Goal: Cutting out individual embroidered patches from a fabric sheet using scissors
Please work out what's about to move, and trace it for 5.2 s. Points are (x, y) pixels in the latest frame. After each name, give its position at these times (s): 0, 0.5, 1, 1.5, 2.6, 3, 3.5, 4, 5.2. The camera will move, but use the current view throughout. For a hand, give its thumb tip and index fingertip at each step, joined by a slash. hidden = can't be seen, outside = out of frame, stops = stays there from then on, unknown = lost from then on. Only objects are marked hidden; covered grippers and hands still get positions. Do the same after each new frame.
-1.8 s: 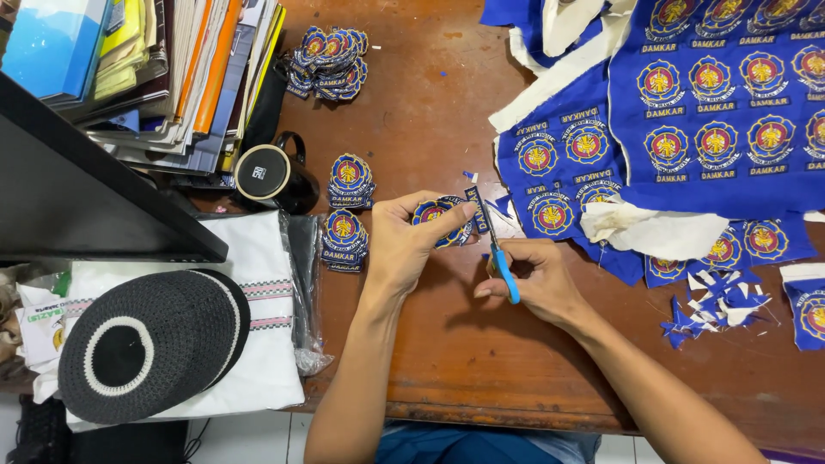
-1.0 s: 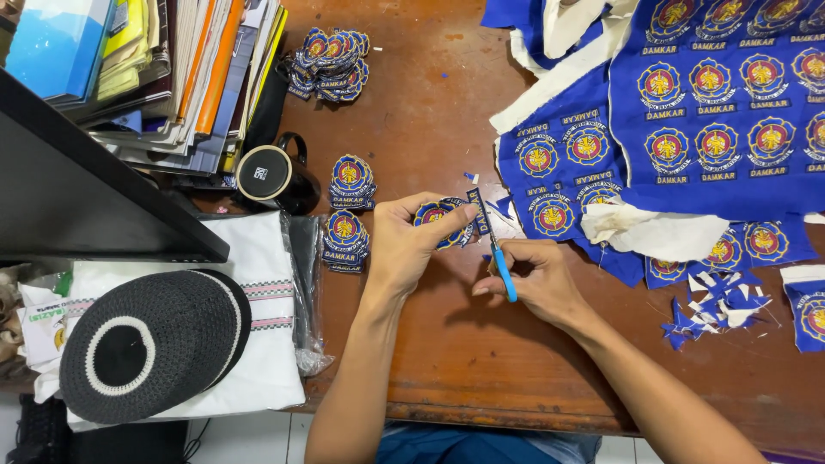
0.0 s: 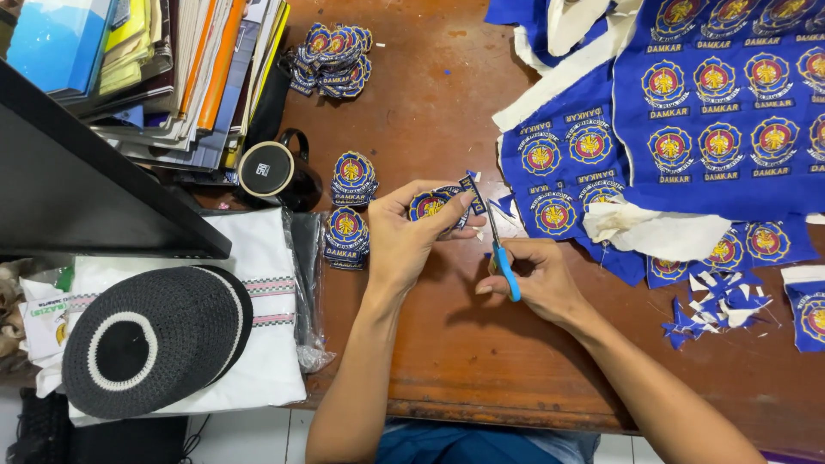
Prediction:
embroidered DAMKAR patch: (443, 208) (440, 204) (440, 205) (439, 202) (476, 231) stops
left hand: (472, 195)/(463, 188) (474, 201)/(459, 180) (478, 202)/(460, 179) (474, 197)/(456, 176) (488, 202)/(477, 187) (490, 202)/(479, 188) (494, 203)/(483, 190) (491, 201)/(480, 190) (479, 198)/(471, 179)
right hand: (472, 287)/(504, 289) (472, 282)/(502, 288) (471, 283)/(503, 289) (474, 280)/(504, 291) (474, 279)/(503, 283) (472, 280)/(502, 284) (469, 284)/(502, 289) (471, 275)/(501, 285) (479, 269)/(502, 267)

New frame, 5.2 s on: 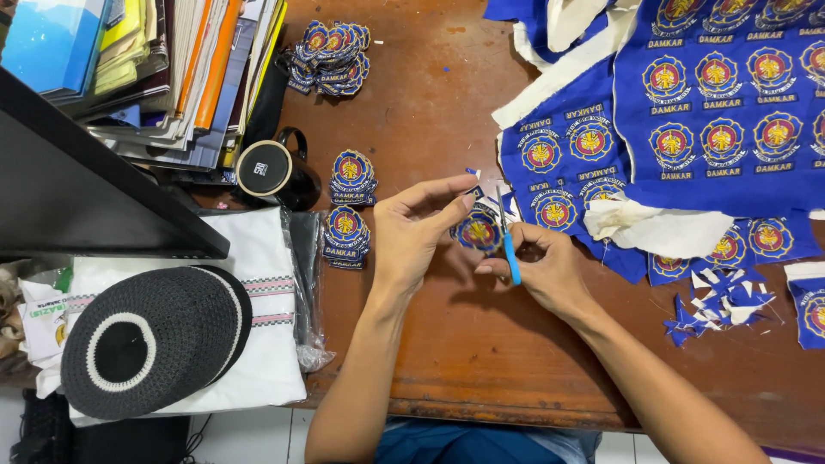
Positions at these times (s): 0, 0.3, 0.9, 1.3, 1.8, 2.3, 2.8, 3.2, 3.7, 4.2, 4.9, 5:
blue-handled scissors: (507, 240) (513, 265) (504, 256) (501, 253) stops
right hand: (478, 266)/(501, 265) (472, 269)/(492, 267) (473, 279)/(495, 274) (470, 284)/(500, 282) (469, 285)/(500, 285) (469, 288)/(499, 284) (470, 293)/(502, 288) (468, 289)/(502, 287) (470, 289)/(500, 285) (469, 292)/(500, 286) (465, 286)/(497, 286) (465, 285)/(498, 287)

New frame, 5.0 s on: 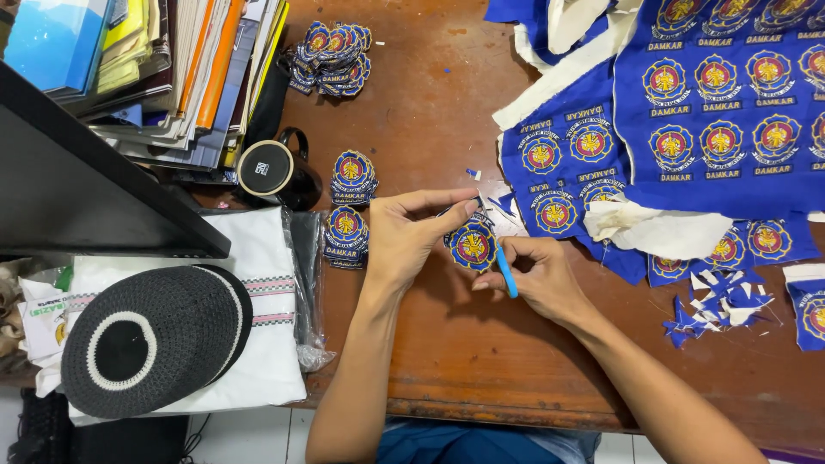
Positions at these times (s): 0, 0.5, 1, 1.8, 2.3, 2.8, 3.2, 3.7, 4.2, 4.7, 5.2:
blue-handled scissors: (499, 251) (499, 253) (498, 252) (499, 252) (499, 248) (499, 248) (533, 231) (573, 216) (565, 218) (504, 250) (503, 249)
embroidered DAMKAR patch: (472, 240) (472, 241) (471, 241) (471, 240) (469, 228) (469, 228) (484, 213) (511, 213) (500, 186) (496, 175) (497, 170)
left hand: (481, 203)/(470, 185) (484, 207)/(473, 190) (479, 204)/(470, 187) (478, 203)/(469, 187) (477, 196)/(468, 177) (468, 198)/(464, 176) (466, 196)/(461, 174) (489, 220)/(483, 185) (485, 204)/(477, 177) (471, 191)/(469, 179) (473, 196)/(467, 172)
right hand: (465, 286)/(498, 287) (469, 286)/(501, 282) (472, 286)/(503, 282) (465, 290)/(499, 286) (472, 284)/(499, 282) (470, 283)/(499, 281) (497, 250)/(519, 254) (532, 218)/(560, 232) (522, 230)/(537, 227) (482, 284)/(507, 282) (479, 288)/(504, 285)

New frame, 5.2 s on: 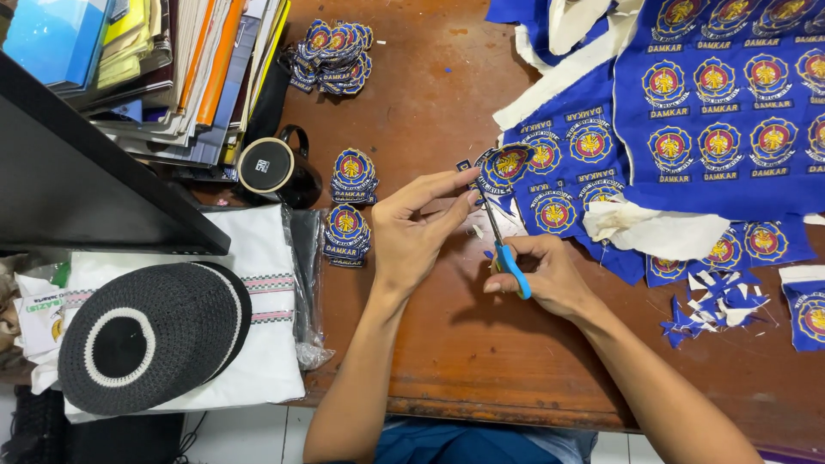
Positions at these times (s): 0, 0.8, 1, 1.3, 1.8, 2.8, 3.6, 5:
blue-handled scissors: (503, 249) (502, 249) (499, 250) (508, 238) (509, 235) (559, 219) (574, 219) (508, 246)
embroidered DAMKAR patch: (499, 169) (492, 167) (486, 168) (479, 174) (476, 176) (499, 182) (497, 212) (457, 200)
left hand: (474, 195)/(469, 171) (469, 191)/(461, 167) (460, 185)/(453, 170) (459, 186)/(433, 147) (458, 188)/(451, 171) (493, 202)/(479, 204) (515, 227)/(503, 203) (473, 198)/(460, 185)
right hand: (479, 287)/(503, 284) (476, 286)/(501, 285) (475, 288)/(502, 287) (479, 270)/(501, 273) (479, 260)/(495, 258) (515, 224)/(527, 211) (531, 218)/(542, 214) (484, 281)/(511, 283)

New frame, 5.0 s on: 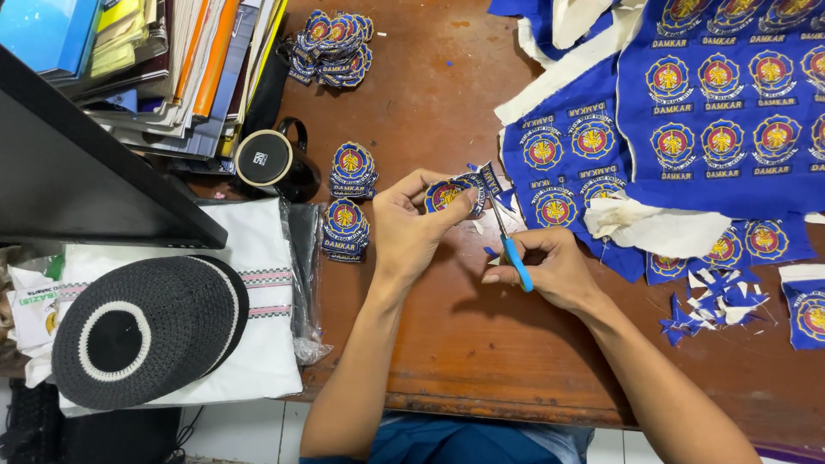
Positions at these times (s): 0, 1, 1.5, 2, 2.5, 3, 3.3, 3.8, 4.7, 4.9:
embroidered DAMKAR patch: (458, 195) (456, 191) (470, 192) (478, 191) (467, 188) (460, 190) (469, 193) stops
left hand: (474, 194)/(461, 180) (477, 189)/(463, 176) (488, 193)/(467, 171) (496, 193)/(473, 172) (485, 187)/(465, 166) (476, 182)/(459, 162) (487, 189)/(471, 168) (491, 190)/(478, 169) (492, 190)/(476, 167) (488, 186)/(472, 166)

